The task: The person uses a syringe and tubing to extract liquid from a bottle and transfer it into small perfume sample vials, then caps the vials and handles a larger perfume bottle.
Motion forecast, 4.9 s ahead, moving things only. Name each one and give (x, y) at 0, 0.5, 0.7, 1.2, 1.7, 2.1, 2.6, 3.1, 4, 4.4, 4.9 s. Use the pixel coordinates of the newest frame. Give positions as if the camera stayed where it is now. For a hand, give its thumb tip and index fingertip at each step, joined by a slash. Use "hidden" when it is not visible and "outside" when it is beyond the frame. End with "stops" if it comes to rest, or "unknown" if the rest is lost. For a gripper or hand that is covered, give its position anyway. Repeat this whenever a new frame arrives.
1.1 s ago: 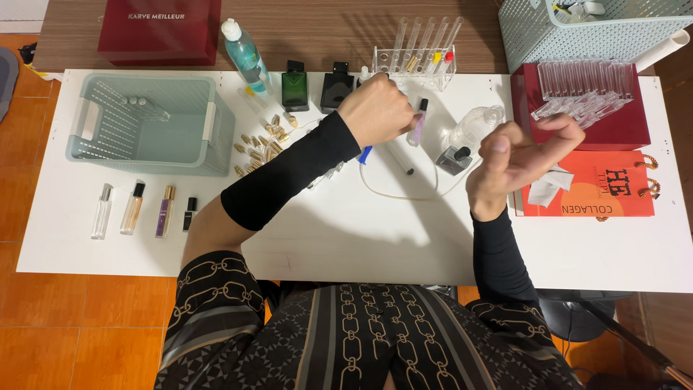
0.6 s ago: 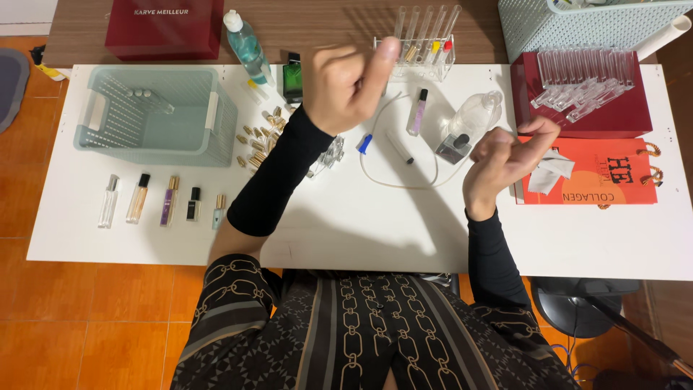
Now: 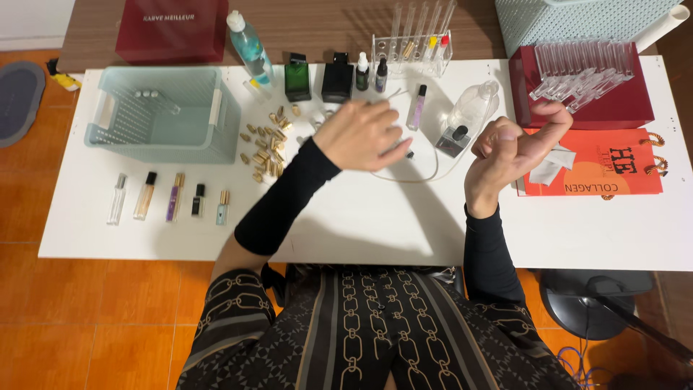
small clear glass spray vial: hidden (403, 133) (374, 139) (282, 99) (370, 138) (386, 154) (382, 154) (382, 152) (385, 150) (386, 147) (385, 143)
silver metal vial cap: hidden hidden hidden hidden (381, 119) (395, 137) (384, 137) (386, 136) (387, 137) (386, 131) (387, 129)
left hand: (406, 135)/(374, 136) (405, 153)/(407, 127) (375, 147)/(379, 127) (292, 106)/(285, 99) (373, 147)/(376, 133) (387, 164)/(389, 153) (383, 162)/(391, 152) (383, 165)/(387, 143) (387, 162)/(377, 123) (392, 154)/(384, 120) (392, 153)/(385, 117)
right hand: (508, 129)/(530, 118) (414, 126)/(427, 100) (390, 121)/(393, 91) (337, 115)/(339, 100) (385, 123)/(390, 106) (403, 138)/(401, 130) (372, 177)/(383, 118) (378, 166)/(388, 119) (379, 162)/(385, 121) (494, 148)/(500, 140) (551, 166)/(554, 156)

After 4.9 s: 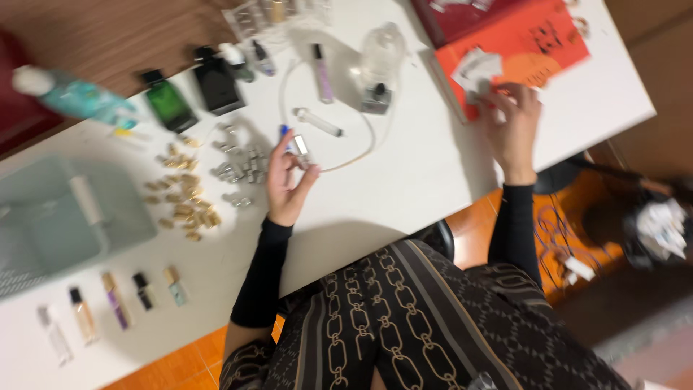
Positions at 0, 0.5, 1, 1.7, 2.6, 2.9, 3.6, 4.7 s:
small clear glass spray vial: (304, 159) (292, 155) (298, 157) (292, 153) (278, 151) (273, 155) (278, 155) (286, 159)
silver metal vial cap: (300, 143) (280, 139) (294, 142) (286, 140) (268, 137) (256, 137) (262, 140) (268, 138)
white tissue: (476, 74) (361, 180) (320, 152) (315, 149) (305, 143) (294, 144) (301, 138) (291, 141)
left hand: (317, 167)/(290, 130) (304, 165)/(271, 128) (317, 180)/(288, 134) (307, 172)/(279, 130) (289, 166)/(258, 128) (285, 163)/(249, 129) (294, 163)/(251, 129) (294, 167)/(260, 129)
right hand: (484, 107)/(484, 96) (354, 164)/(352, 159) (301, 156)/(304, 142) (302, 158)/(302, 130) (300, 156)/(302, 134) (298, 174)/(294, 151) (306, 145)/(303, 139) (305, 162)/(298, 154)

